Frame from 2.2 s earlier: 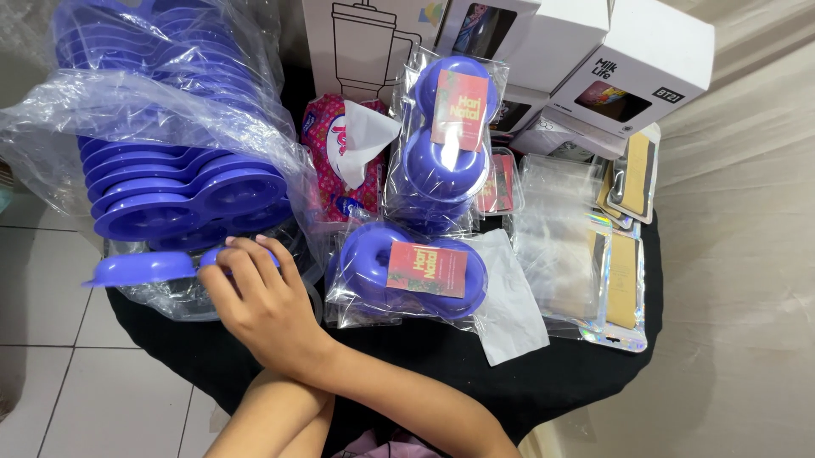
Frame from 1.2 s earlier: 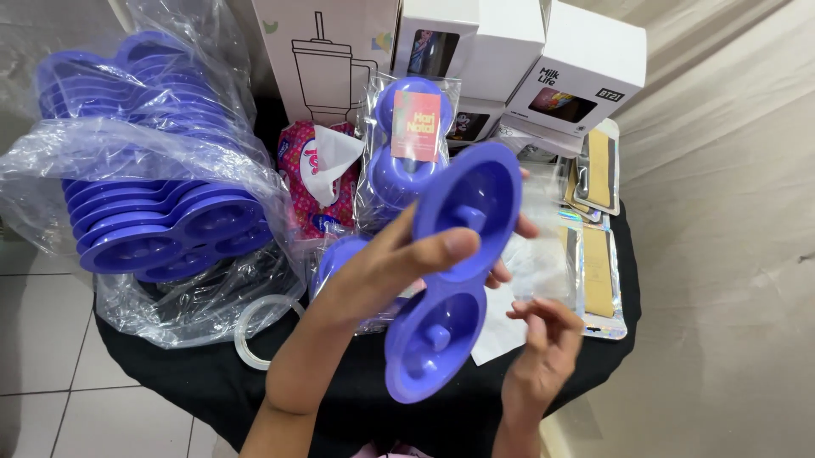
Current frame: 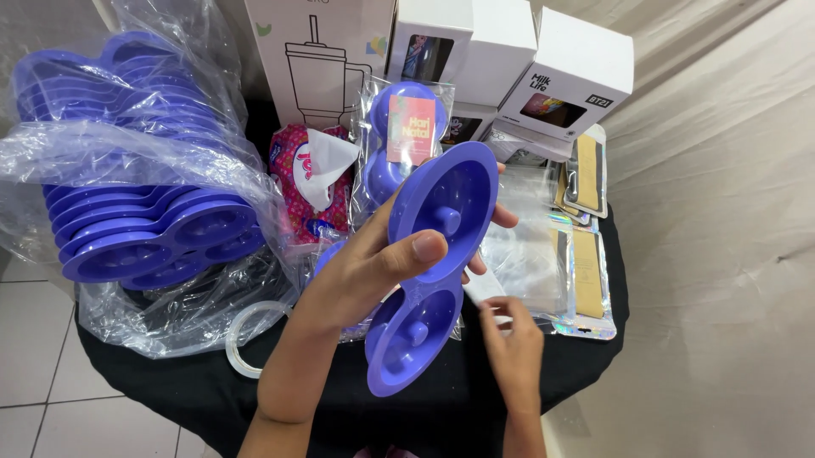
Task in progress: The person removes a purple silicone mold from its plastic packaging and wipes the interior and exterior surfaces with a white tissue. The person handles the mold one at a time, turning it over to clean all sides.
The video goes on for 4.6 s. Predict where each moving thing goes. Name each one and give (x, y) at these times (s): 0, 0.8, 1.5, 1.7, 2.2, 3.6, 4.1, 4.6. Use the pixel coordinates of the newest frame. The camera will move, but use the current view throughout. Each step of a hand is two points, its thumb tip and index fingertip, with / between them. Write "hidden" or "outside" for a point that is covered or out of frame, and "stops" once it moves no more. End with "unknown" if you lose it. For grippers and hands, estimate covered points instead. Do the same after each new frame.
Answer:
purple double donut mold: (430, 271) (417, 293) (433, 280) (441, 268) (400, 257) (312, 189) (299, 277) (386, 331)
white tissue: (484, 288) (492, 168) (536, 165) (524, 165) (444, 227) (378, 273) (424, 207) (487, 228)
left hand: (445, 240)/(498, 173) (476, 281)/(477, 197) (497, 284)/(477, 180) (506, 287)/(477, 175) (414, 248)/(449, 169) (347, 275)/(363, 131) (343, 302)/(296, 218) (409, 316)/(356, 331)
right hand: (488, 306)/(489, 306) (471, 268)/(467, 252) (461, 242)/(475, 258) (475, 230)/(480, 227) (429, 284)/(413, 289) (413, 313)/(393, 292) (378, 275)/(377, 251) (416, 280)/(439, 303)

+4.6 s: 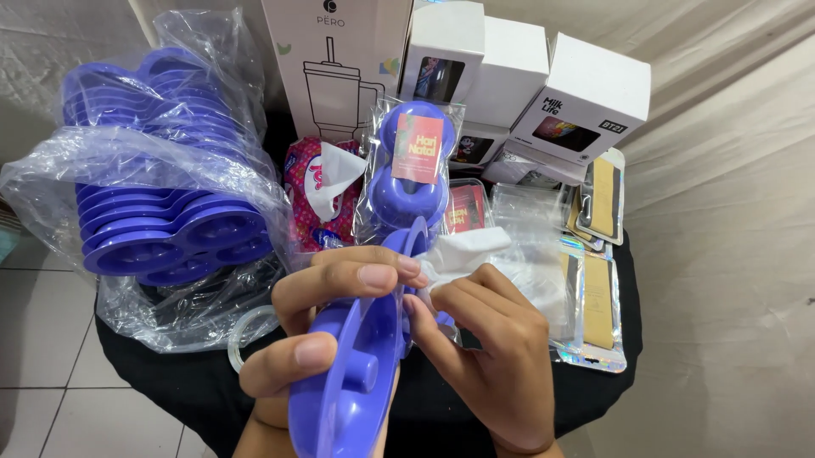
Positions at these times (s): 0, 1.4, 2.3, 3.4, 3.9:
purple double donut mold: (363, 350) (362, 271) (429, 286) (418, 298) (418, 291)
white tissue: (458, 257) (469, 232) (481, 268) (465, 233) (474, 246)
left hand: (390, 336)/(328, 348) (310, 317)/(376, 174) (434, 352)/(469, 205) (400, 218)/(474, 210) (395, 214)/(466, 198)
right hand: (410, 300)/(432, 325) (427, 297)/(429, 290) (459, 352)/(466, 286) (455, 273)/(448, 264) (449, 269)/(458, 273)

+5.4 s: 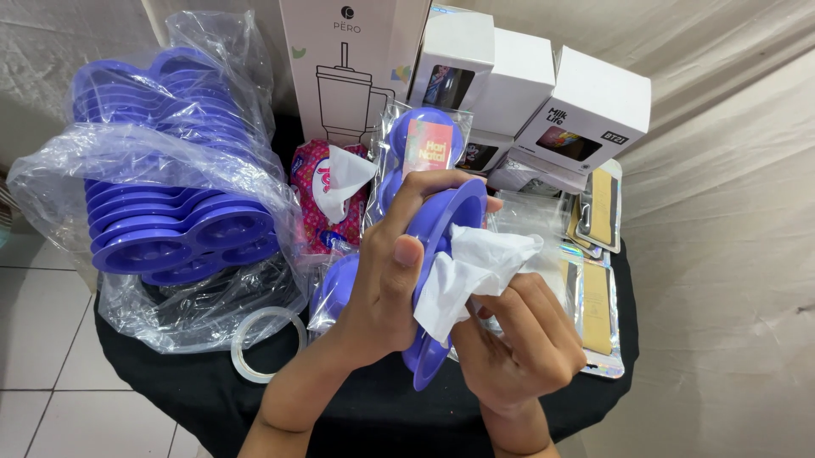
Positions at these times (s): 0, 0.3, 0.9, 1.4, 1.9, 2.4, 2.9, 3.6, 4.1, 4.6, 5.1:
purple double donut mold: (433, 261) (436, 254) (339, 244) (319, 285) (322, 290) (331, 274) (358, 328) (357, 257) (285, 250) (273, 208) (266, 214)
white tissue: (469, 270) (463, 273) (449, 291) (418, 267) (429, 279) (414, 249) (406, 265) (464, 254) (404, 291) (370, 252) (376, 252)
left hand: (403, 243)/(473, 188) (387, 247)/(466, 188) (274, 277)/(348, 164) (228, 355)/(313, 236) (271, 316)/(345, 220) (247, 297)/(325, 218) (250, 345)/(314, 235) (409, 398)/(344, 165) (342, 397)/(312, 152) (259, 337)/(267, 116) (276, 319)/(301, 132)
right hand: (476, 288)/(479, 315) (453, 269)/(483, 302) (449, 302)/(466, 304) (410, 281)/(430, 296) (428, 284)/(449, 292) (394, 292)/(400, 262) (400, 287)/(389, 279) (444, 283)/(455, 290) (395, 352)/(404, 346) (344, 350)/(384, 285) (360, 326)/(377, 302)

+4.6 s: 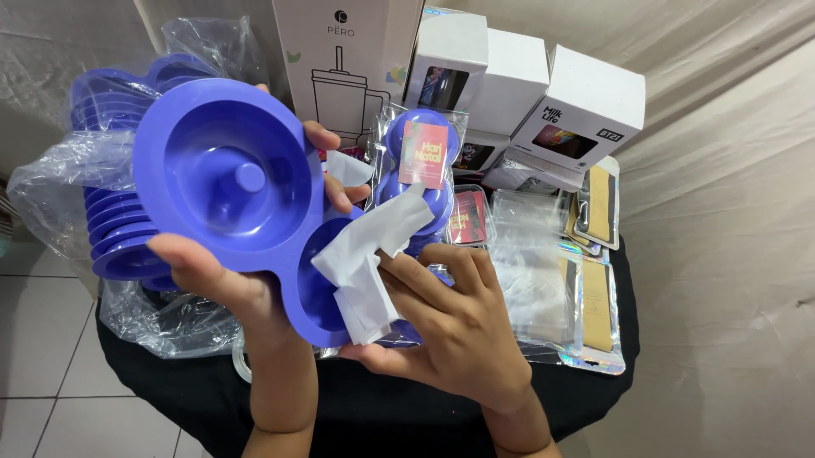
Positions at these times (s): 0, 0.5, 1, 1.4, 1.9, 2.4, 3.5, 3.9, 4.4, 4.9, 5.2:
purple double donut mold: (267, 214) (260, 219) (363, 228) (436, 261) (414, 295) (429, 282) (392, 238) (414, 318) (424, 266) (419, 248) (367, 227)
white tissue: (367, 254) (373, 255) (425, 273) (518, 230) (441, 264) (452, 255) (412, 251) (454, 210) (452, 231) (436, 246) (394, 301)
left hand: (255, 341)/(261, 122) (271, 324)/(295, 137) (322, 227)/(420, 186) (471, 266)/(481, 192) (401, 215)/(409, 261) (425, 204)/(489, 188) (320, 192)/(408, 187) (406, 203)/(462, 194) (403, 213)/(458, 189) (382, 198)/(445, 186) (303, 211)/(369, 153)
right hand: (342, 353)/(382, 287) (358, 328)/(374, 304) (431, 304)/(426, 303) (487, 261)/(482, 264) (440, 302)/(449, 295) (474, 257)/(455, 221) (393, 323)/(389, 294) (417, 297)/(432, 240) (460, 249)/(456, 212) (435, 258)/(438, 262) (395, 328)/(405, 295)

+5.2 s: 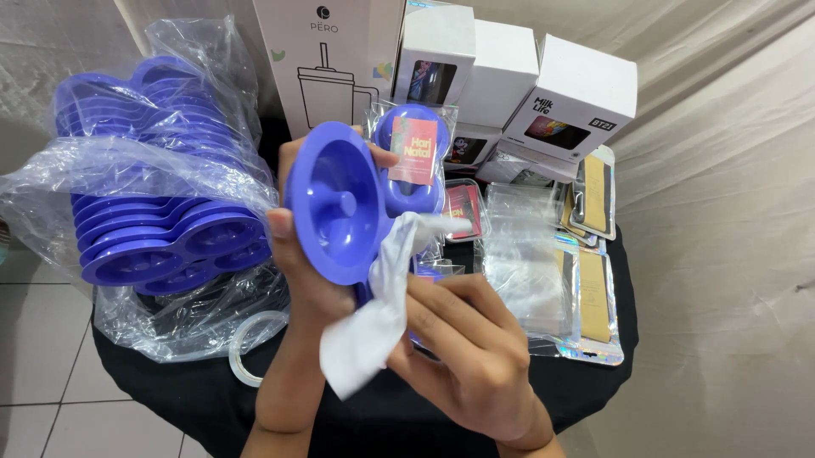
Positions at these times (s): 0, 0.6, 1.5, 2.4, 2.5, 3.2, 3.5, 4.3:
purple double donut mold: (346, 229) (291, 223) (322, 243) (322, 232) (322, 232) (375, 229) (369, 221) (387, 203)
white tissue: (379, 303) (379, 261) (420, 249) (403, 270) (403, 270) (444, 257) (440, 241) (429, 225)
left hand: (275, 216)/(348, 153) (214, 210)/(325, 138) (236, 223)/(302, 151) (278, 244)/(304, 140) (282, 248)/(305, 141) (261, 209)/(375, 185) (280, 187)/(369, 159) (344, 197)/(435, 175)
right hand: (381, 331)/(391, 296) (383, 303)/(386, 297) (421, 272)/(422, 262) (384, 323)/(385, 298) (381, 320)/(384, 293) (435, 282)/(440, 300) (429, 260)/(432, 260) (414, 278)/(407, 276)

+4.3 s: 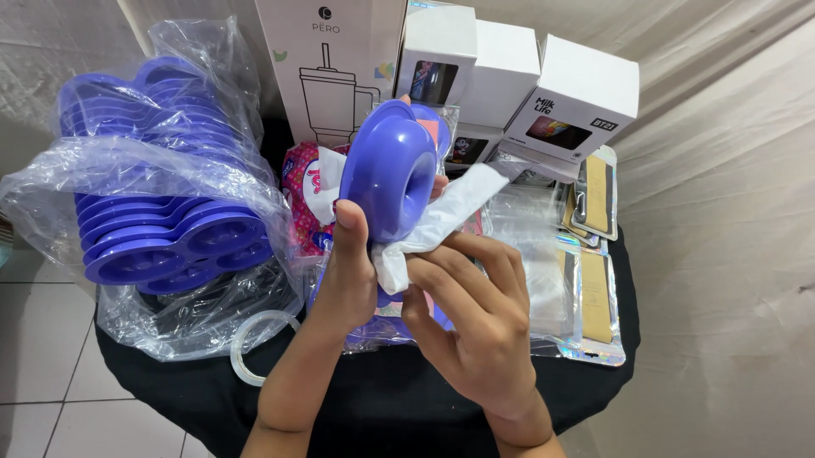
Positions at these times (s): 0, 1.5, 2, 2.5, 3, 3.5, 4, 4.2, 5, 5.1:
purple double donut mold: (388, 204) (450, 219) (439, 254) (394, 210) (413, 229) (407, 222) (357, 209) (336, 215) (356, 201) (362, 203)
white tissue: (430, 226) (494, 191) (404, 159) (459, 159) (468, 210) (476, 216) (428, 190) (435, 205) (408, 203) (410, 206)
left hand: (346, 198)/(437, 176) (424, 232)/(462, 160) (353, 179)/(445, 181) (349, 198)/(388, 167) (369, 203)/(445, 188) (352, 200)/(433, 194) (270, 228)/(290, 171) (217, 263)/(339, 124) (301, 248)/(365, 190) (305, 250)/(372, 195)
right hand: (416, 278)/(409, 277) (504, 234)/(493, 197) (413, 280)/(394, 268) (435, 257)/(425, 230) (412, 276)/(454, 246) (419, 265)/(439, 251) (435, 254)/(417, 227) (457, 235)/(438, 216) (411, 282)/(392, 247) (426, 276)/(400, 245)

